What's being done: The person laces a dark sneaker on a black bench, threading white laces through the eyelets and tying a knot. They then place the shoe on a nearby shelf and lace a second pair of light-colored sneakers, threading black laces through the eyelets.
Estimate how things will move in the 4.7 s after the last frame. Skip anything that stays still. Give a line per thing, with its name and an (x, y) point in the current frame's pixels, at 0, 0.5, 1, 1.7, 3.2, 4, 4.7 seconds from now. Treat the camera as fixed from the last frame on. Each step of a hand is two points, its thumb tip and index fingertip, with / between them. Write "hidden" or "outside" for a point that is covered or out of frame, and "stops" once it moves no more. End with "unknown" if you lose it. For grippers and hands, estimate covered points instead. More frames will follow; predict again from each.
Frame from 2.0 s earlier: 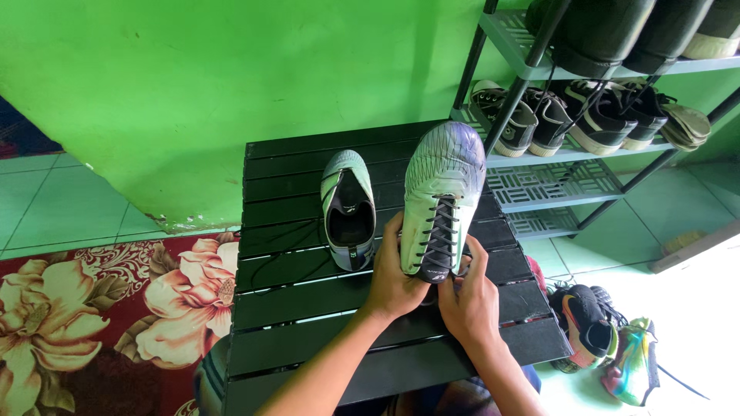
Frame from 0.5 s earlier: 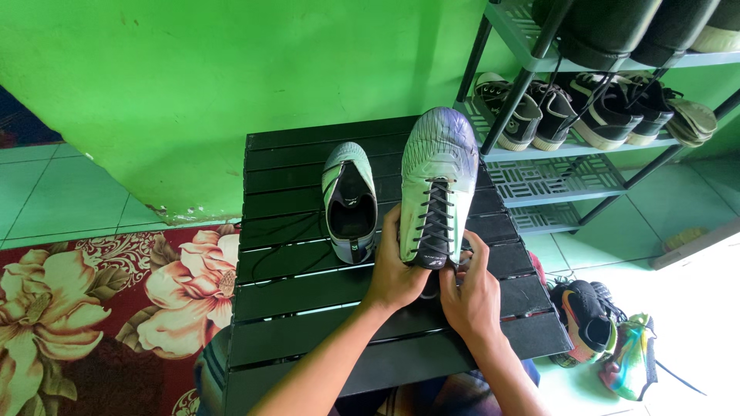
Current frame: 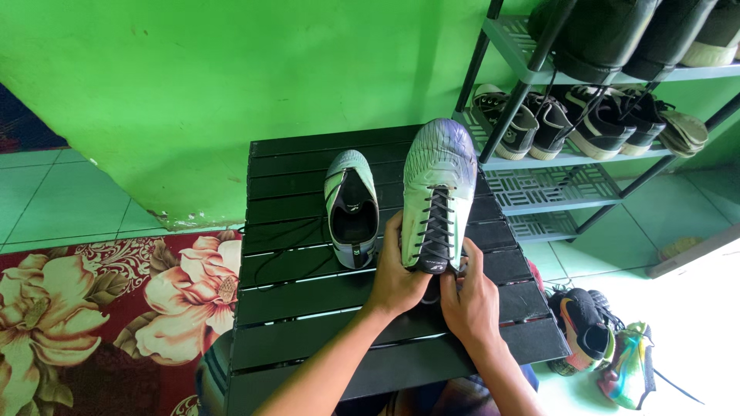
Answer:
white and purple sneaker, fully laced: (437, 201) (425, 204) (426, 203) (434, 200) (436, 207) (446, 213) (459, 207)
left hand: (445, 257)/(414, 209) (433, 250)/(403, 210) (432, 248)/(404, 211) (437, 255)/(409, 214) (437, 253)/(407, 214) (445, 265)/(418, 218) (343, 206)/(314, 174)
right hand: (447, 269)/(464, 235) (481, 267)/(487, 230) (447, 239)/(452, 189) (432, 255)/(420, 200) (483, 286)/(476, 226) (460, 279)/(471, 241) (486, 260)/(498, 230)

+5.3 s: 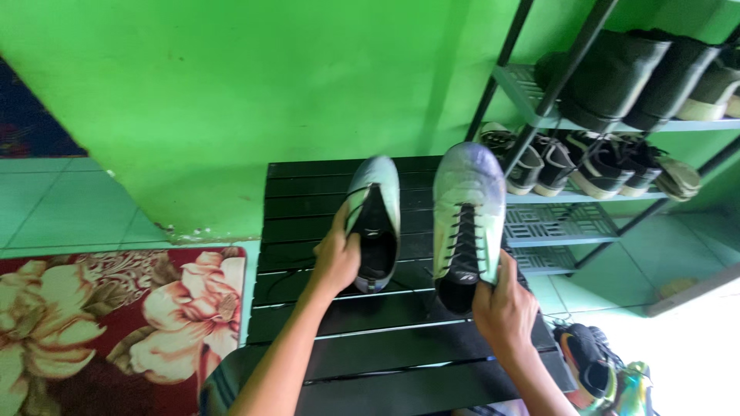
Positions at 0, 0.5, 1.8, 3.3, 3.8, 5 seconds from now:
white and purple sneaker, fully laced: (467, 226) (465, 223) (465, 223) (452, 218) stops
white and purple sneaker, mostly unlaced: (373, 224) (381, 220) (393, 224) (392, 212) (392, 213) (406, 212)
loose black shoelace: (361, 196) (358, 216) (387, 226) (378, 234) (374, 236) (423, 210)
left hand: (353, 234)/(344, 201) (359, 251)/(351, 207) (370, 254)/(361, 214) (375, 257)/(354, 223) (375, 260)/(353, 222) (382, 257)/(343, 199)
right hand: (488, 278)/(498, 250) (484, 267)/(488, 248) (480, 260)/(485, 250) (397, 237)/(397, 232) (400, 230)/(398, 232) (468, 217)/(459, 220)

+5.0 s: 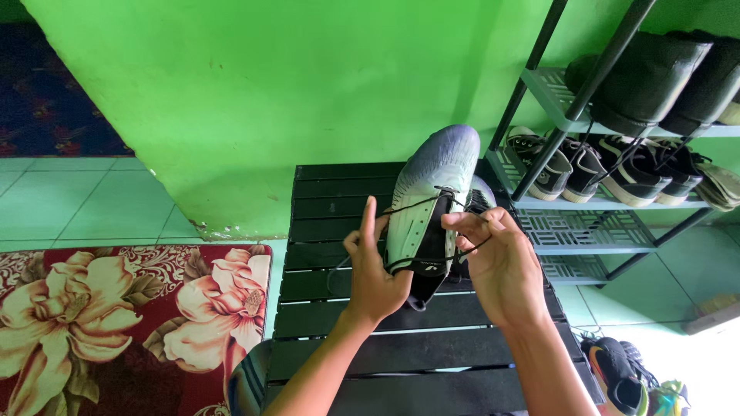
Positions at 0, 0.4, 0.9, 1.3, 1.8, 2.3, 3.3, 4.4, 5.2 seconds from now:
white and purple sneaker, mostly unlaced: (430, 215) (423, 228) (418, 245) (411, 259) (407, 259) (384, 253) (304, 218) (375, 280) (361, 282)
loose black shoelace: (453, 208) (450, 215) (444, 240) (439, 263) (436, 262) (430, 255) (437, 236) (450, 321) (462, 289)
left hand: (406, 259)/(369, 201) (431, 269)/(376, 192) (369, 271)/(379, 214) (402, 266)/(387, 213) (402, 261)/(387, 218) (376, 246)/(366, 211) (289, 201)/(288, 190) (368, 247)/(354, 245) (461, 292)/(451, 289)
right hand: (495, 221)/(485, 223) (479, 226)/(471, 230) (473, 259)/(468, 263) (469, 286)/(467, 286) (463, 279)/(458, 285) (467, 272)/(459, 280) (652, 310)/(638, 313) (577, 300)/(576, 294) (479, 298)/(465, 291)

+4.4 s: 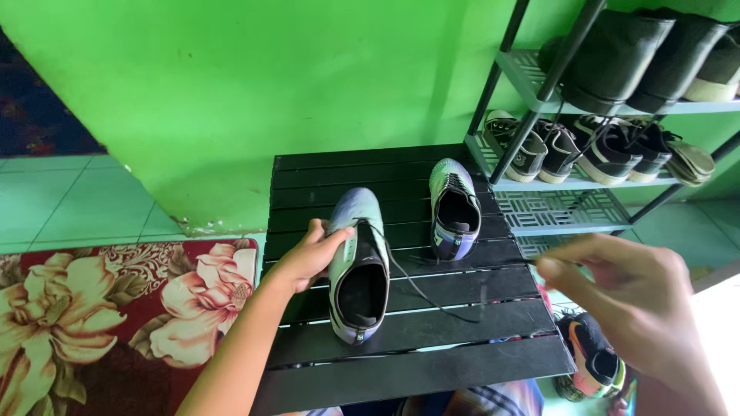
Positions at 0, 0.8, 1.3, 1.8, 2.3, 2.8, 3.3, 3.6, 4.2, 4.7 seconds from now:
white and purple sneaker, mostly unlaced: (358, 263) (341, 265) (341, 265) (341, 265) (342, 278) (339, 293) (334, 289) (354, 263) (357, 254) (367, 275)
loose black shoelace: (428, 298) (434, 265) (329, 192) (172, 199) (325, 230) (333, 250) (317, 244) (319, 247) (323, 248) (339, 228)
left hand: (350, 230)/(338, 230) (431, 267)/(424, 265) (322, 192)/(316, 179) (65, 76)/(71, 81) (328, 225)/(324, 224) (330, 245)/(326, 242) (316, 243)/(311, 242) (315, 243)/(310, 242) (332, 258)/(325, 256) (354, 234)/(349, 230)
right hand: (547, 272)/(547, 267) (450, 273)/(439, 267) (342, 193)/(346, 200) (361, 230)/(368, 226) (354, 258)/(360, 242) (351, 278)/(353, 253) (365, 299)/(366, 256) (403, 296)/(393, 247) (411, 284)/(399, 236) (387, 260)/(387, 233)

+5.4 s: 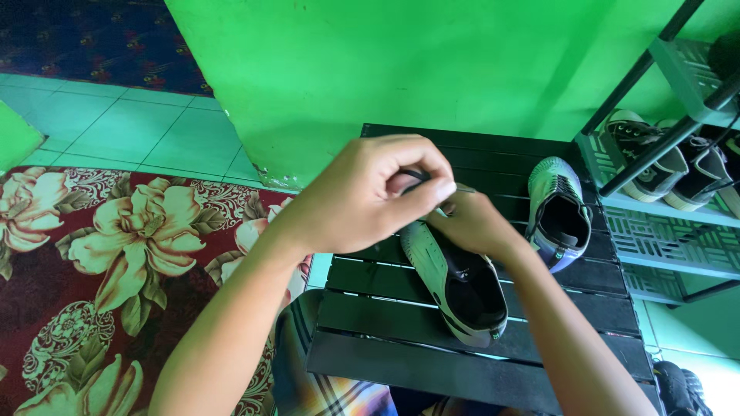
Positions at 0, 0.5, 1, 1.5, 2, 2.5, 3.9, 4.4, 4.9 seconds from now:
white and purple sneaker, mostly unlaced: (454, 269) (454, 269) (454, 269) (454, 269) (454, 269) (454, 269) (496, 229) stops
loose black shoelace: (428, 191) (439, 169) (512, 161) (718, 183) (540, 216) (516, 217) (491, 216) (494, 217) (506, 227)
left hand: (447, 190)/(444, 187) (432, 171)/(429, 174) (509, 72)/(508, 89) (739, 178)/(713, 175) (542, 220)/(536, 223) (542, 203)/(532, 204) (478, 262)/(474, 183) stops
right hand: (428, 213)/(426, 201) (554, 189)/(536, 181) (589, 215)/(580, 219) outside/(717, 183) (715, 272)/(701, 270) (624, 276)/(632, 261) (495, 240)/(509, 241) (507, 238)/(520, 244) (509, 236)/(514, 233)

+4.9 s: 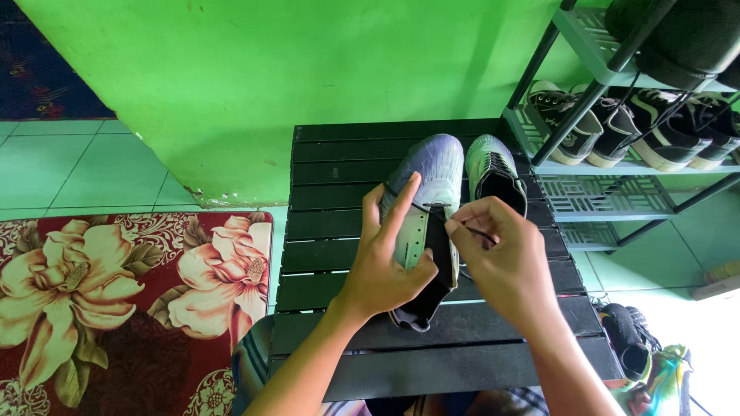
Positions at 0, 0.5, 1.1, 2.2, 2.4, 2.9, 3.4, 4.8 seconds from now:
white and purple sneaker, mostly unlaced: (427, 229) (428, 227) (426, 228) (346, 207) (297, 192) (121, 153) (68, 153) (316, 207)
loose black shoelace: (449, 217) (433, 199) (438, 207) (406, 190) (397, 180) (319, 163) (304, 171) (376, 239)
left hand: (428, 257)/(413, 178) (429, 254)/(410, 187) (431, 256)/(425, 197) (334, 204)/(327, 152) (284, 181)/(277, 127) (91, 133)/(77, 92) (37, 141)/(29, 103) (308, 216)/(295, 145)
right hand: (452, 226)/(457, 222) (454, 230)/(438, 189) (448, 224)/(457, 223) (488, 224)/(484, 234) (501, 222)/(494, 232) (529, 230)/(519, 239) (548, 245)/(537, 254) (566, 306)/(562, 290)

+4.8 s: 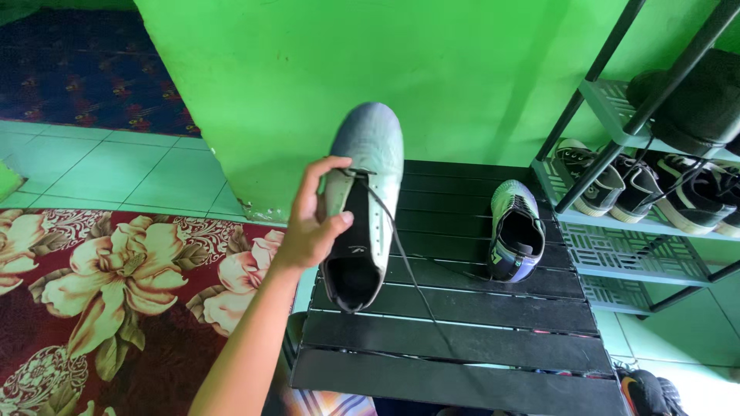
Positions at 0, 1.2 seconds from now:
white and purple sneaker, mostly unlaced: (362, 208) (452, 284)
loose black shoelace: (401, 248) (493, 363)
left hand: (349, 222)/(347, 165) (444, 314)/(451, 254)
right hand: (560, 324)/(556, 307) (502, 309)/(501, 295)

